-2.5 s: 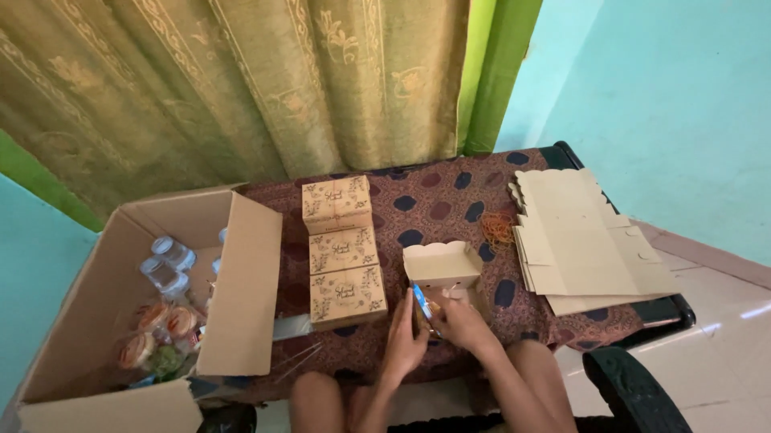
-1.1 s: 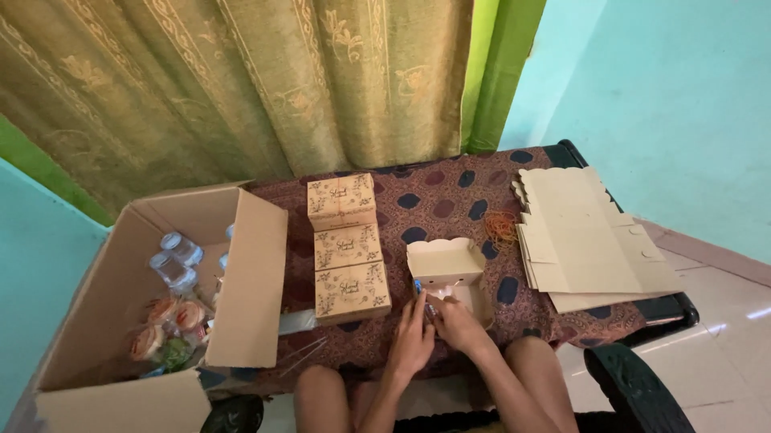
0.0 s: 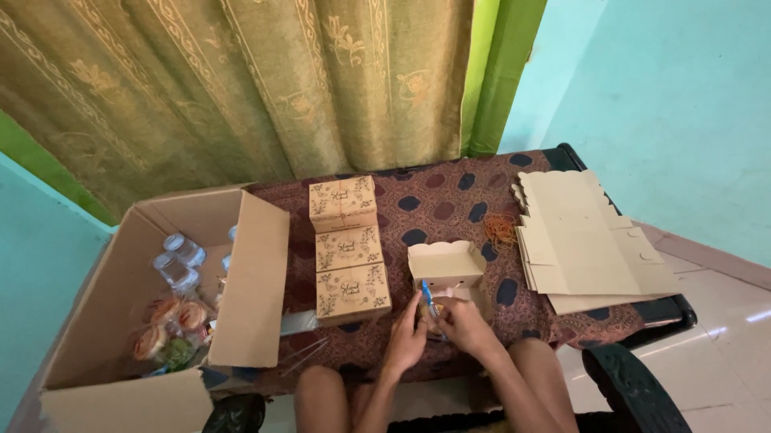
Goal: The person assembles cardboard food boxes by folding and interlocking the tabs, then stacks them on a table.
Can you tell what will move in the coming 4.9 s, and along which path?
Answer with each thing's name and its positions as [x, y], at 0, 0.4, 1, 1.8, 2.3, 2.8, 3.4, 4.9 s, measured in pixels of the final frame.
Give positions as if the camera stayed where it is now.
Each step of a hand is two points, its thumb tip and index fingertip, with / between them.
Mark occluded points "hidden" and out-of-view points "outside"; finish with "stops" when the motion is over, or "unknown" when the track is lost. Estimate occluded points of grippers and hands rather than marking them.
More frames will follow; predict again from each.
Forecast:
printed kraft snack box: [451, 296] [451, 293] [447, 291] [442, 291] [442, 282] [447, 280] stops
sealed plastic water cup: [176, 273] [176, 273] [176, 273] [176, 273] [183, 280] [185, 279] [196, 155] [469, 289]
left hand: [423, 323]/[419, 292] [425, 322]/[420, 292] [426, 327]/[428, 308] [227, 214]/[227, 202] [181, 265]/[178, 260] [192, 271]/[167, 256] [195, 176]/[191, 166] [467, 300]/[454, 287]
right hand: [442, 325]/[437, 314] [438, 322]/[433, 299] [437, 317]/[442, 307] [433, 309]/[453, 308] [466, 280]/[475, 283] [467, 282]/[475, 286] [479, 270]/[472, 273] [470, 291]/[486, 280]

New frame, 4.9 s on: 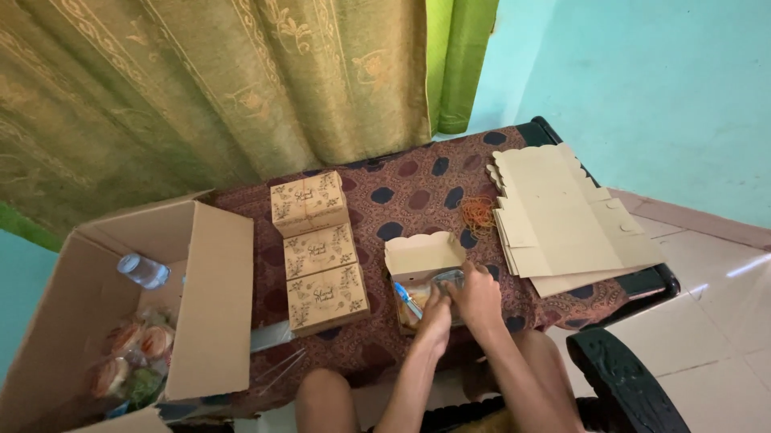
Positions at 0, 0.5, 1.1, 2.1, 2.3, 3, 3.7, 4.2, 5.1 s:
printed kraft snack box: [428, 284] [424, 282] [421, 291] [416, 289] [416, 289] [419, 283] [426, 291] [430, 296] [428, 302]
sealed plastic water cup: [447, 286] [445, 298] [439, 305] [443, 302] [443, 302] [443, 302] [443, 302] [443, 302] hidden
thin wrapped straw: [279, 364] [279, 364] [282, 361] [368, 293] [400, 285] [424, 302] hidden hidden hidden
left hand: [447, 296]/[434, 282] [426, 292]/[418, 266] [278, 370]/[278, 358] [377, 308]/[368, 293] [413, 296]/[405, 281] [392, 274]/[385, 252] [387, 279]/[386, 261] [386, 287]/[390, 271] [398, 312]/[390, 291]
right hand: [449, 287]/[465, 274] [445, 290]/[460, 277] [444, 286]/[454, 275] [425, 296]/[423, 281] [414, 307]/[408, 293] [430, 306]/[423, 301] [467, 267]/[476, 254] [474, 278]/[465, 270] [471, 287]/[468, 283]

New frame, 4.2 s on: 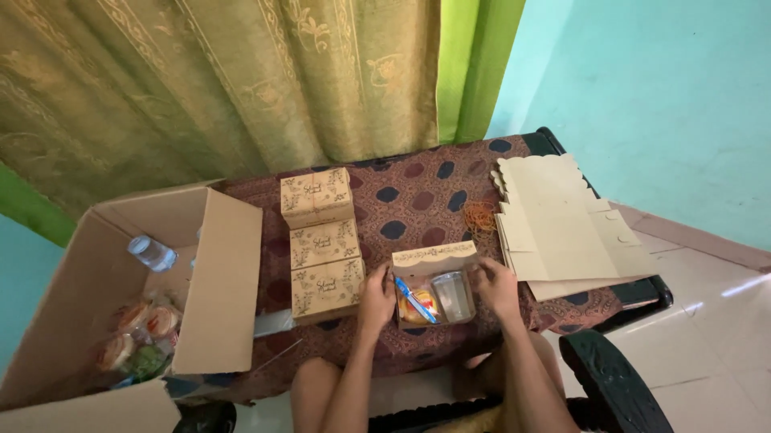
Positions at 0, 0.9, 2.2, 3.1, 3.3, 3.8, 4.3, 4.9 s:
left hand: [390, 279]/[395, 264] [402, 303]/[394, 283] [403, 316]/[395, 302] [407, 314]/[395, 303] [408, 316]/[393, 303] [410, 319]/[395, 306] [401, 308]/[389, 296] [413, 323]/[413, 289]
right hand: [477, 273]/[469, 265] [474, 282]/[471, 279] [468, 306]/[468, 302] [462, 306]/[471, 300] [463, 309]/[472, 301] [462, 310]/[471, 302] [454, 295]/[462, 286] [452, 302]/[451, 278]

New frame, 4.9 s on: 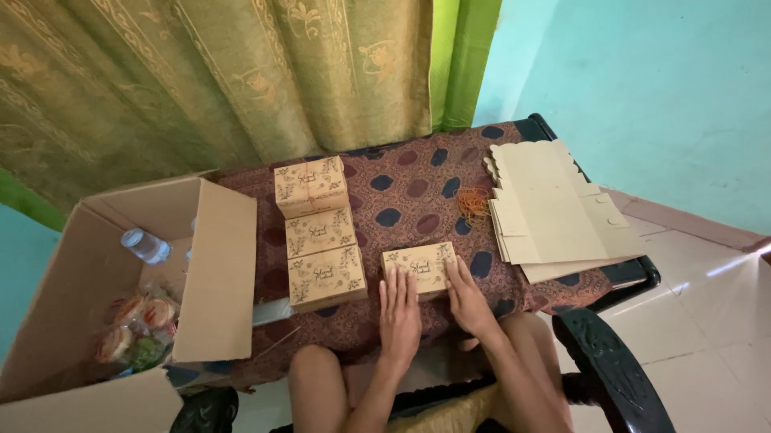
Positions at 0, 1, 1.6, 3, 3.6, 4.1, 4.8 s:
left hand: [411, 306]/[410, 272] [410, 296]/[413, 288] [393, 303]/[394, 292] [389, 277]/[383, 281] [430, 271]/[427, 252] [443, 269]/[441, 247] [435, 238]/[432, 245]
right hand: [448, 285]/[447, 262] [450, 293]/[445, 285] [466, 291]/[462, 284] [397, 271]/[393, 252] [457, 241]/[459, 238] [459, 257]/[461, 258] [439, 263]/[439, 235]

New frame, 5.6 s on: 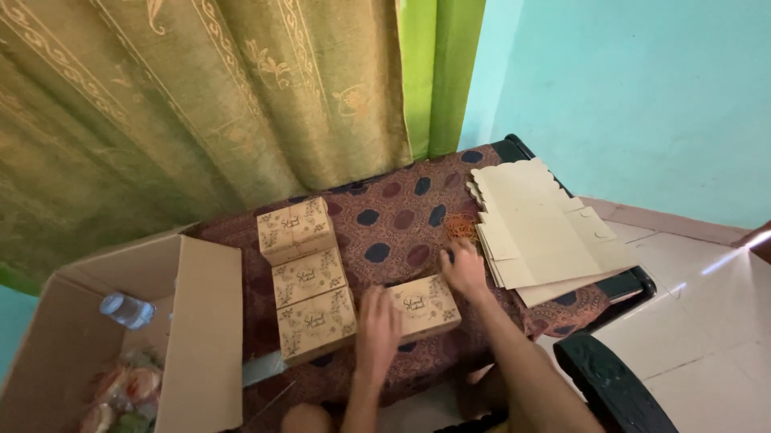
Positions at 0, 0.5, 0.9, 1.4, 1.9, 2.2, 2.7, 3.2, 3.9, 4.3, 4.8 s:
orange rubber band: hidden hidden [457, 212] [427, 290] [442, 327] [432, 335] [448, 278] [452, 278] [446, 293] [441, 301] [442, 312]
left hand: [397, 307]/[390, 289] [406, 309]/[400, 293] [394, 304]/[390, 291] [420, 305]/[412, 285] [418, 339]/[411, 358] [388, 337]/[381, 316] [432, 287]/[427, 271] [446, 317]/[447, 271] [444, 335]/[457, 268] [444, 342]/[461, 272] [446, 346]/[464, 277]
right hand: [443, 253]/[447, 246] [436, 227]/[444, 222] [456, 211]/[456, 204] [439, 284]/[434, 281] [497, 276]/[490, 274] [477, 332]/[471, 350] [458, 293]/[450, 284] [452, 277]/[445, 275] [439, 294]/[448, 270] [434, 311]/[441, 282] [432, 314]/[441, 285]

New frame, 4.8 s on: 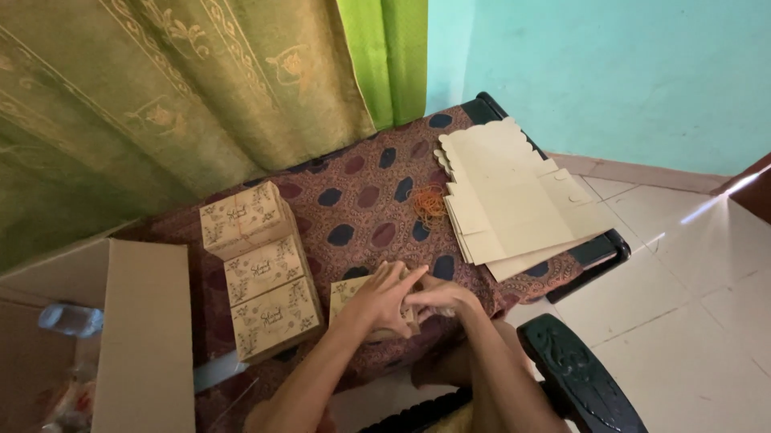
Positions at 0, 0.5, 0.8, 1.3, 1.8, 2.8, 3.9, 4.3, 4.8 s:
printed kraft snack box: [373, 307] [369, 310] [372, 307] [374, 303] [376, 298] [380, 301] [368, 304] [371, 313] [364, 321]
orange rubber band: [406, 303] [393, 309] [386, 305] [370, 296] [366, 302] [371, 306] [364, 310] [364, 310] hidden
left hand: [407, 343]/[426, 266] [391, 355]/[413, 274] [393, 348]/[405, 274] [375, 306]/[369, 267] [363, 323]/[361, 326] [385, 337]/[381, 332] [318, 361]/[327, 338] [372, 352]/[332, 286] [391, 357]/[378, 270]
right hand: [397, 305]/[410, 270] [391, 308]/[402, 275] [393, 305]/[403, 269] [399, 303]/[406, 278] [395, 286]/[409, 274] [402, 295]/[404, 283] [394, 298]/[394, 277] [394, 299]/[399, 275] [386, 308]/[390, 281]

